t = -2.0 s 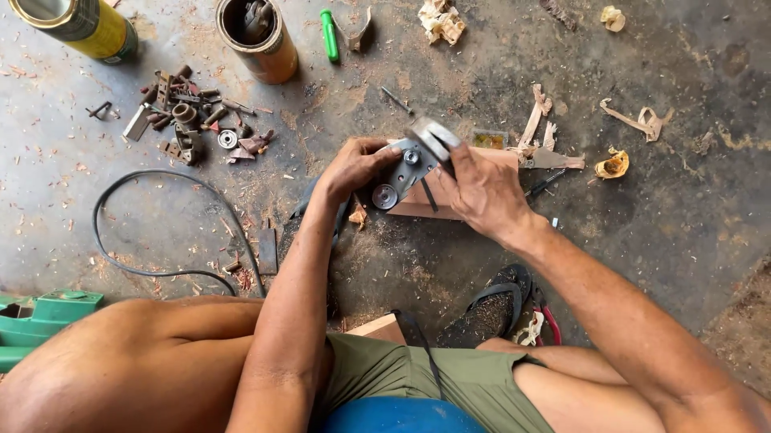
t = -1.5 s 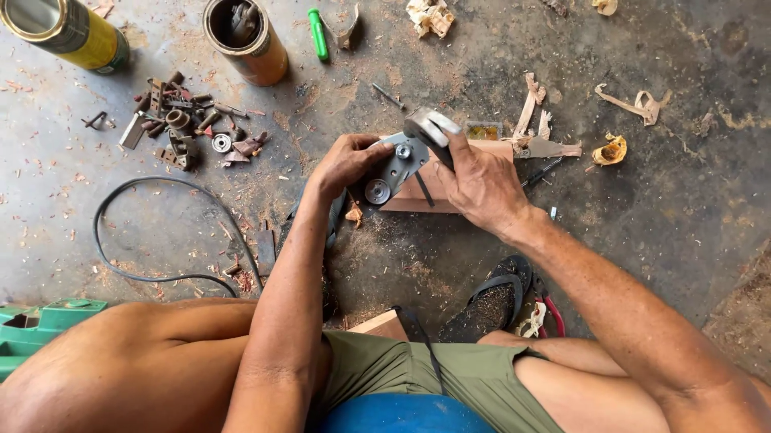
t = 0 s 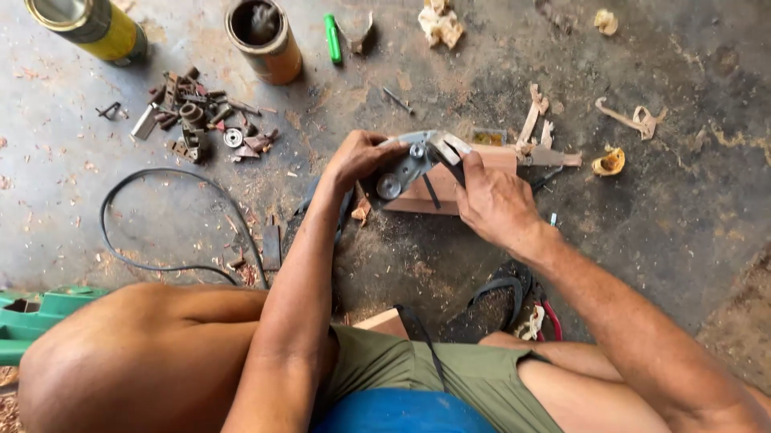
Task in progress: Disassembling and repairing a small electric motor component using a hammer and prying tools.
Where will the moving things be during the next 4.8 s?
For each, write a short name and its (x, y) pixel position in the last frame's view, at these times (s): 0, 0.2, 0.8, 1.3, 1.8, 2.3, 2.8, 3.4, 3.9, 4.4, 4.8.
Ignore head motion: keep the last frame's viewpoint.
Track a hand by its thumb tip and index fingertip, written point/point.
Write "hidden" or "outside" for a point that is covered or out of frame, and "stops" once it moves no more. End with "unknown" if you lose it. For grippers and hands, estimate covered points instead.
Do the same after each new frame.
claw hammer: (455, 161) (453, 161) (415, 150) (420, 154) (440, 156) (451, 160) (410, 175) (408, 166) (416, 175) (503, 152) (490, 172)
gray metal plate assembly with motor rotor and cutter drum: (405, 165) (400, 163) (397, 162) (401, 167) (400, 164) (402, 154) (398, 160) (407, 157) (400, 164) (375, 151) (354, 169)
left hand: (402, 145)/(396, 150) (395, 131)/(385, 143) (384, 121)/(381, 138) (385, 122)/(382, 139) (383, 121)/(381, 136) (385, 114)/(380, 132) (401, 115)/(395, 127) (401, 117)/(393, 129) (402, 116)/(396, 127) (356, 126)/(369, 138) (337, 154)/(348, 154)
right hand: (462, 186)/(473, 151) (460, 184)/(481, 160) (433, 170)/(438, 134) (442, 170)/(450, 137) (452, 174)/(464, 132) (453, 179)/(464, 141) (433, 189)/(441, 145) (429, 180)/(432, 143) (440, 185)/(446, 151) (491, 156)/(498, 152) (489, 191)/(501, 162)

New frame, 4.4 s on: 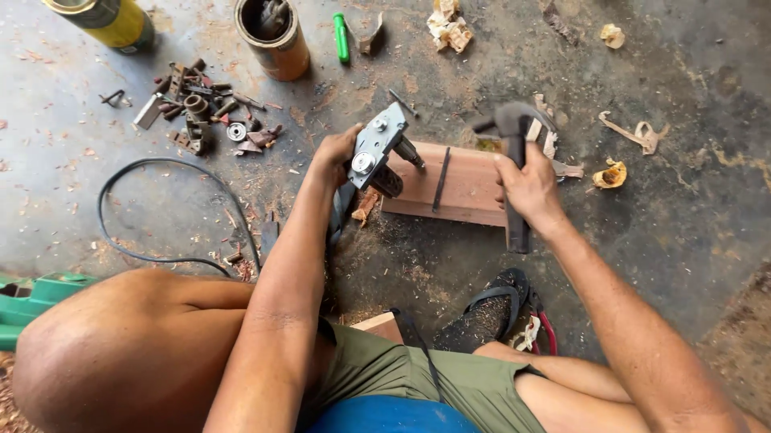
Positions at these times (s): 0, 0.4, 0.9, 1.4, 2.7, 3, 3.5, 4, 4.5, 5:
claw hammer: (514, 150) (496, 173) (587, 162) stops
gray metal plate assembly with motor rotor and cutter drum: (381, 149) (359, 165) (396, 154) (415, 145) (477, 167) (475, 169) (473, 150) (463, 139) (462, 145) (461, 147)
left hand: (364, 124)/(375, 136) (344, 150)/(354, 151) (383, 157)/(387, 155) (376, 117)/(399, 115) (452, 147)/(508, 162) (451, 148)/(503, 165) (453, 141)/(502, 162) (432, 127)/(485, 143) (437, 125)/(488, 144) (443, 142)/(489, 157)
right hand: (497, 158)/(504, 155) (491, 194)/(503, 167) (443, 148)/(441, 131) (460, 143)/(459, 136) (525, 59)/(515, 79) (527, 71)/(521, 97) (545, 66)/(512, 88) (534, 71)/(518, 58) (515, 80)/(518, 67) (516, 75)/(513, 71)

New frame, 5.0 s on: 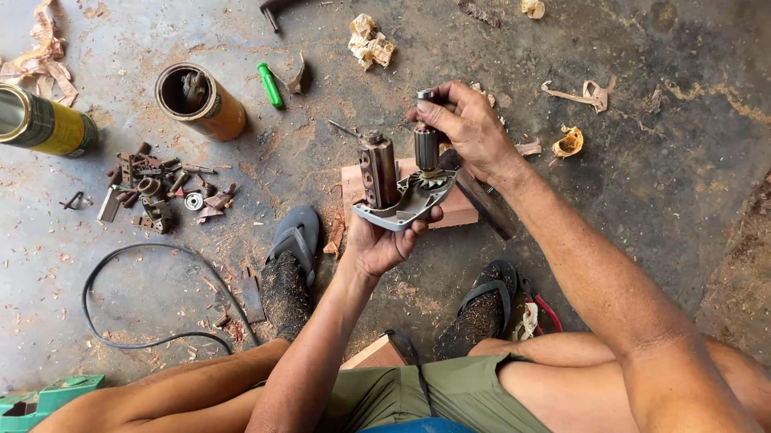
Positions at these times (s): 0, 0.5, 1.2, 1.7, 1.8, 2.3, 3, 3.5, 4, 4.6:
claw hammer: (477, 196) (477, 196) (477, 196) (477, 196) (477, 196) (477, 196) (412, 212) (48, 307) (82, 281) (100, 271)
gray metal plate assembly with motor rotor and cutter drum: (400, 184) (388, 190) (372, 194) (383, 194) (380, 192) (331, 200) (349, 198) (354, 187) stops
left hand: (384, 182)/(430, 185) (361, 175)/(395, 172) (326, 171)/(361, 162) (329, 170)/(342, 169) (345, 176)/(346, 174) (292, 189)/(308, 195) (326, 163)/(332, 172) (340, 154)/(344, 162) stops
right hand: (424, 106)/(424, 100) (402, 132)/(390, 123) (391, 152)/(383, 132) (407, 146)/(402, 151) (409, 157)/(400, 169) (398, 195)/(401, 202) (456, 197)/(471, 186) (384, 222)/(368, 182) (394, 222)/(365, 190) (391, 217)/(363, 179)

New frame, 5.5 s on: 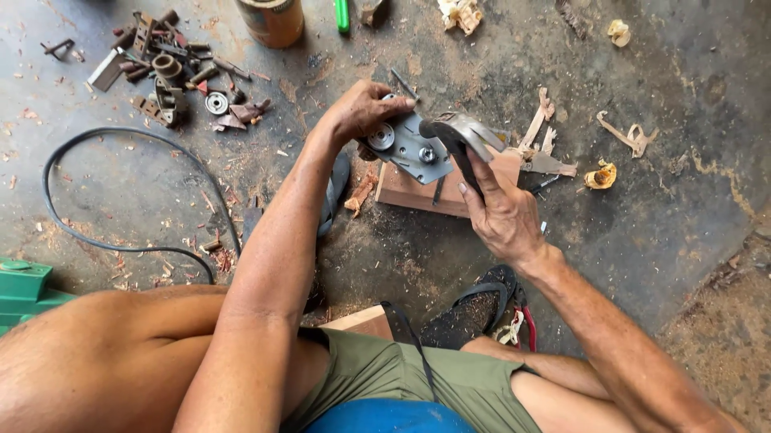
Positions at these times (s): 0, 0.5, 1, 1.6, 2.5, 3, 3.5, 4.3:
claw hammer: (461, 147) (483, 142) (464, 169) (456, 171) (493, 160) (537, 138) (512, 178) (590, 254)
gray metal plate assembly with motor rotor and cutter drum: (407, 144) (407, 139) (403, 137) (403, 136) (408, 141) (398, 125) (392, 130) (475, 78)
left hand: (413, 104)/(403, 106) (414, 98)/(403, 106) (416, 101)/(405, 108) (414, 101)/(402, 109) (411, 100)/(399, 108) (380, 85)/(382, 103) (363, 99)/(375, 104) (466, 106)/(424, 100)
right hand: (463, 187)/(471, 142) (468, 189)/(487, 142) (457, 207)/(475, 168) (452, 208)/(452, 165) (486, 205)/(488, 153) (504, 180)/(531, 127) (492, 165)/(500, 149) (433, 111)/(419, 96)

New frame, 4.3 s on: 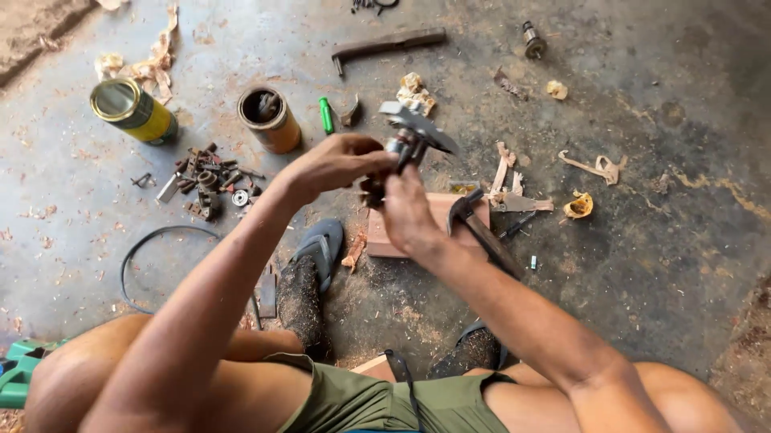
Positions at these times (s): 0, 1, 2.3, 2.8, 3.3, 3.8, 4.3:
gray metal plate assembly with motor rotor and cutter drum: (406, 142) (334, 190) (325, 204) (325, 209) (316, 213) stops
left hand: (393, 158)/(379, 164) (310, 200)/(313, 166) (308, 124)/(300, 177) (300, 216)/(292, 198) (307, 224)/(295, 194) (304, 229)/(299, 165) (305, 223)/(296, 153)
right hand: (386, 169)/(377, 162) (337, 214)/(342, 192) (333, 221)/(338, 206) (329, 223)/(332, 210) (323, 231)/(326, 213) stops

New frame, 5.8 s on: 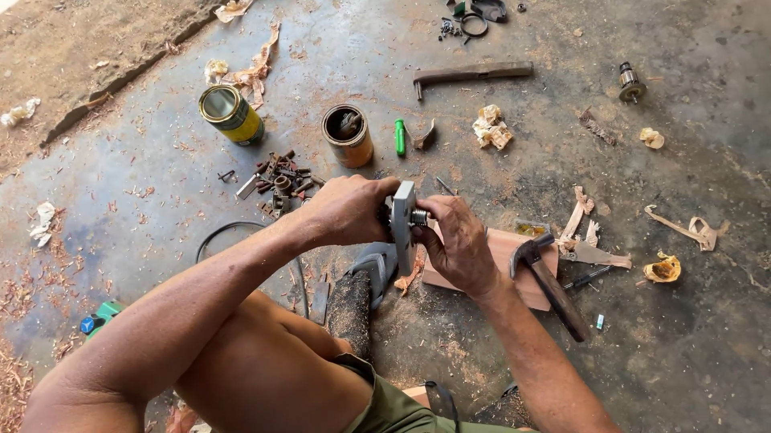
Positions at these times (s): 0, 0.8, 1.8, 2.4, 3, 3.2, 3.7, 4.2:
gray metal plate assembly with motor rotor and cutter drum: (404, 224) (417, 249) (413, 239) (412, 236) (411, 236) (414, 236) (417, 239) (412, 223)
left hand: (396, 234)/(397, 196) (398, 254)/(409, 225) (394, 241)/(404, 208) (396, 243)/(402, 206) (395, 241)/(402, 204) (394, 238)/(401, 206) (394, 250)/(402, 217) (394, 237)/(408, 219)
right hand: (414, 229)/(421, 201) (427, 252)/(424, 243) (444, 223)/(443, 260) (425, 241)/(430, 213) (428, 241)/(426, 221) (437, 230)/(428, 234) (431, 230)/(428, 230) (455, 223)/(424, 211)

